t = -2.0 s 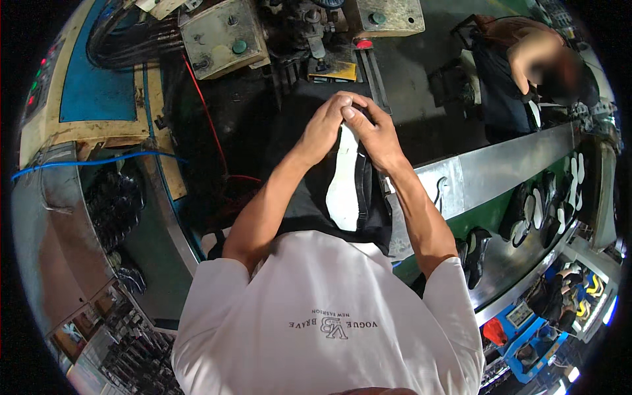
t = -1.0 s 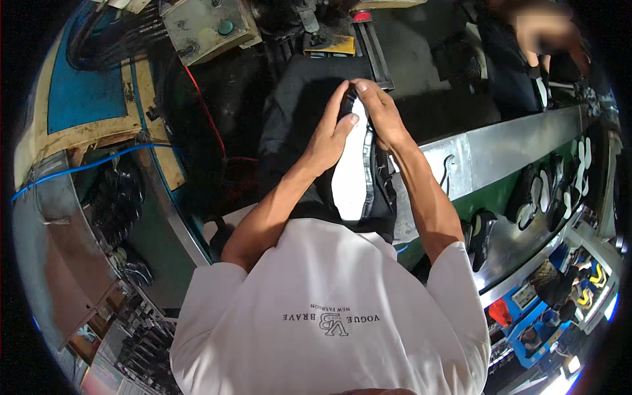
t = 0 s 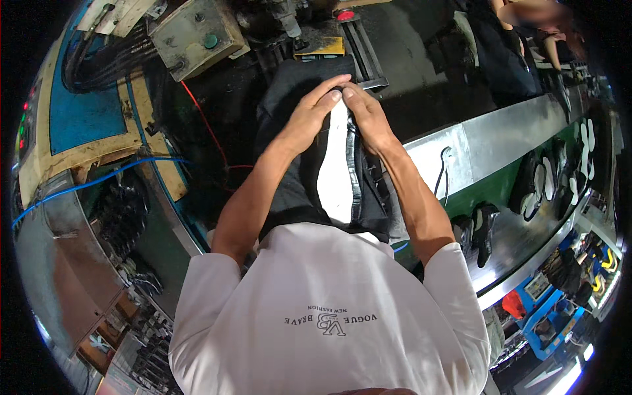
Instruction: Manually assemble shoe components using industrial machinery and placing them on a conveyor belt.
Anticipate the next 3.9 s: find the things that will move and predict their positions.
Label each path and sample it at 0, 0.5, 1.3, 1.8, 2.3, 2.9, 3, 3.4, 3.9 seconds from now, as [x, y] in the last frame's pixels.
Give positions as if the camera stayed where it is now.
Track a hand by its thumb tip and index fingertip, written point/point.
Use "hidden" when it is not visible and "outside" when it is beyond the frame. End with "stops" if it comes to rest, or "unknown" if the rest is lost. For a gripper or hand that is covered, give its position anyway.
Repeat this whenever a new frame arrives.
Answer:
black shoe with white insole: [340, 161] [334, 159] outside outside outside hidden hidden hidden hidden
black shoe with white insole: hidden hidden outside [187, 87] [221, 143] [245, 102] [244, 101] [231, 114] [158, 237]
left hand: [336, 91]/[347, 79] [328, 91]/[335, 80] outside [149, 92]/[196, 67] [194, 140]/[219, 126] [227, 97]/[242, 89] [227, 90]/[244, 86] [213, 103]/[236, 99] [175, 238]/[159, 239]
right hand: [347, 88]/[334, 85] [328, 117]/[338, 89] [357, 58]/[338, 8] outside outside unknown

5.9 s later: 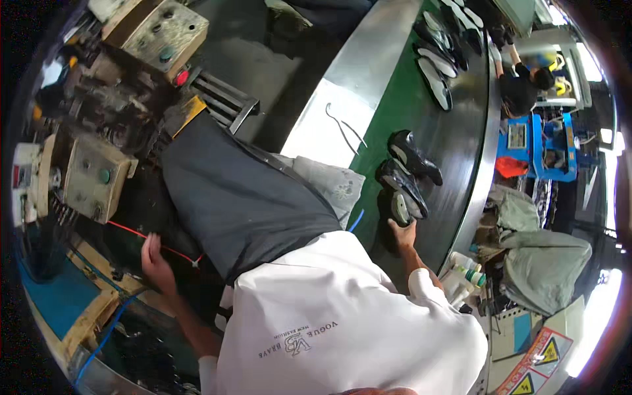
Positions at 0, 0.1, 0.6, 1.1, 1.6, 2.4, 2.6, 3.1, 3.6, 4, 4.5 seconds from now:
black shoe with white insole: [400, 208] [401, 207] [382, 159] [229, 165] [204, 172] [207, 160] [201, 151] [222, 178] [215, 179] [219, 180] [234, 179]
left hand: [151, 245]/[151, 234] [158, 211]/[161, 199] [288, 117]/[288, 94] [182, 128]/[179, 112] [152, 172]/[142, 144] [207, 175]/[179, 139] [201, 165]/[179, 131] [192, 157]/[175, 134] [154, 149]/[182, 124] [172, 135]/[190, 123] [195, 142]/[194, 120]
right hand: [390, 221]/[410, 216] [390, 218]/[410, 213] [399, 150]/[383, 151] [241, 169]/[241, 148] [229, 196]/[220, 140] [229, 177]/[224, 119] [227, 173]/[222, 113] [207, 171]/[199, 118] [196, 123]/[184, 123] [180, 130]/[175, 131] [195, 132]/[190, 132]

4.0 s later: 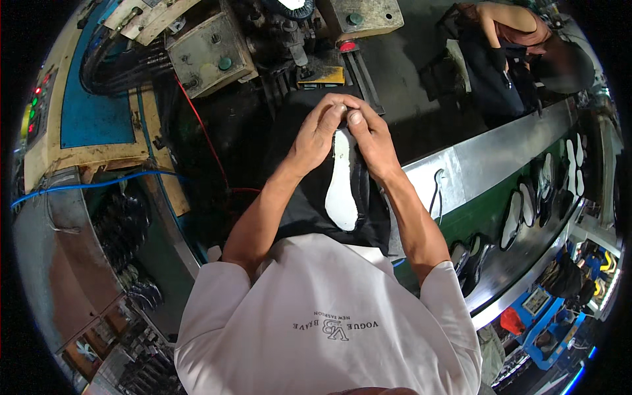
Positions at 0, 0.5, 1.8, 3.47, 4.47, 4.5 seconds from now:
black shoe with white insole: [291, 6] [291, 6] hidden [218, 43] [248, 164] [252, 163]
black shoe with white insole: [345, 172] [349, 177] [348, 177] outside outside outside
left hand: [339, 105]/[356, 108] [345, 124]/[356, 105] [354, 119]/[360, 109] [178, 49]/[230, 32] [226, 159]/[252, 154] [228, 158]/[254, 154]
right hand: [352, 109]/[338, 101] [351, 116]/[342, 109] [344, 153]/[359, 122] [277, 2]/outside outside outside

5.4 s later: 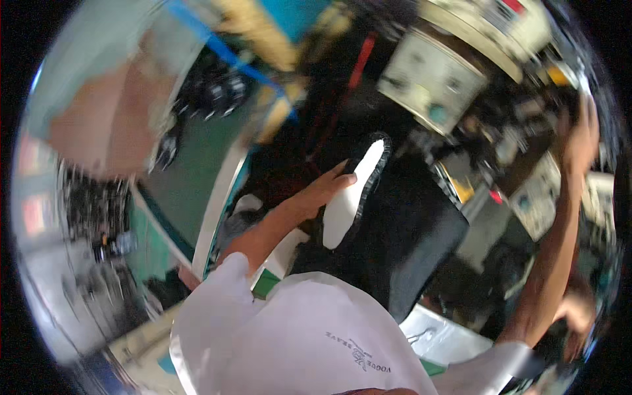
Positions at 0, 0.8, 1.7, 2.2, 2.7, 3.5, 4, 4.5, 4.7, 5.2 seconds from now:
black shoe with white insole: [354, 192] [187, 163] hidden hidden hidden hidden hidden hidden hidden hidden
black shoe with white insole: [583, 94] hidden hidden hidden hidden hidden hidden [530, 309] stops
black shoe with white insole: [391, 385] [391, 385] [391, 385] outside [419, 365] [414, 288] [423, 288] [409, 290] [405, 280] [404, 285]
left hand: [355, 177]/[347, 167] [197, 162]/[193, 143] [199, 158]/[194, 150] [369, 163]/[378, 159] [443, 353]/[465, 348] [406, 333]/[456, 323] [416, 336]/[449, 330] [458, 274]/[465, 276] [463, 270]/[465, 280] [457, 276]/[462, 275]
right hand: [570, 103]/[582, 84] [488, 264]/[493, 255] [350, 386]/[351, 384] [331, 352]/[336, 366] [399, 350]/[411, 347] [404, 277]/[440, 269] [406, 280]/[448, 283] [406, 314]/[439, 295] [466, 305]/[469, 271] [452, 281]/[458, 262]

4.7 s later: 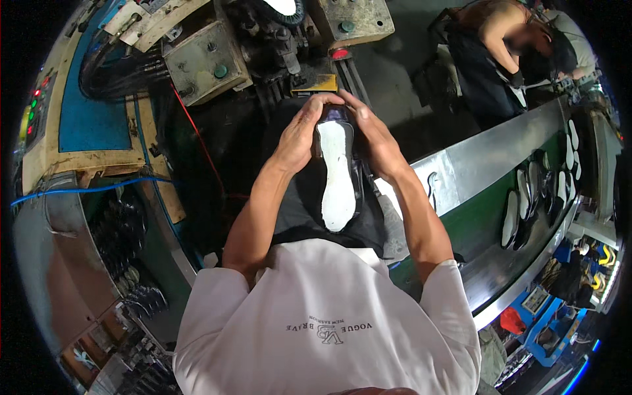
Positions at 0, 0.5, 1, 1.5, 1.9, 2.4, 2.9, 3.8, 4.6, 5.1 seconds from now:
black shoe with white insole: [339, 170] [341, 173] [346, 178] [344, 180] [343, 182] [338, 181] [341, 177] [338, 179] [287, 156] [308, 129]
left hand: [316, 98]/[341, 101] [326, 107]/[339, 104] [338, 123]/[346, 105] [339, 111]/[352, 103] [343, 119]/[352, 116] [327, 117]/[338, 111] [328, 114]/[340, 110] [337, 126]/[346, 123] [260, 124]/[265, 115] [241, 75]/[245, 70]
right hand: [362, 107]/[343, 96] [329, 114]/[326, 104] [343, 113]/[335, 111] [342, 111]/[337, 110] [345, 127]/[342, 116] [331, 148]/[339, 127] [338, 117]/[331, 110] [333, 137]/[330, 118] [310, 199]/[283, 181] [330, 181]/[312, 155]

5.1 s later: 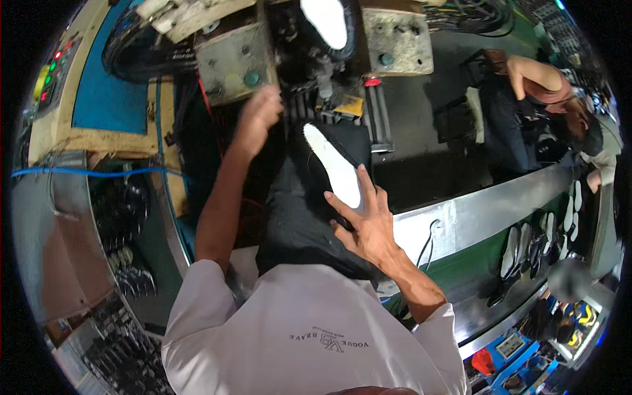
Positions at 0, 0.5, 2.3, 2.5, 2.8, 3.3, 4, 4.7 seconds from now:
black shoe with white insole: [327, 22] [321, 14] [270, 161] [248, 181] [177, 246] [155, 279] stops
black shoe with white insole: [334, 170] [397, 17] outside outside outside outside stops
left hand: [278, 96]/[282, 89] outside [263, 159]/[270, 155] [244, 171]/[246, 174] [181, 233]/[171, 235] [170, 266]/[157, 252] [210, 199]/[209, 199] [376, 206]/[377, 199]
right hand: [344, 224]/[334, 198] [392, 101]/[386, 59] outside outside outside [400, 125]/[393, 109] [449, 184]/[451, 171] [436, 265]/[440, 254]

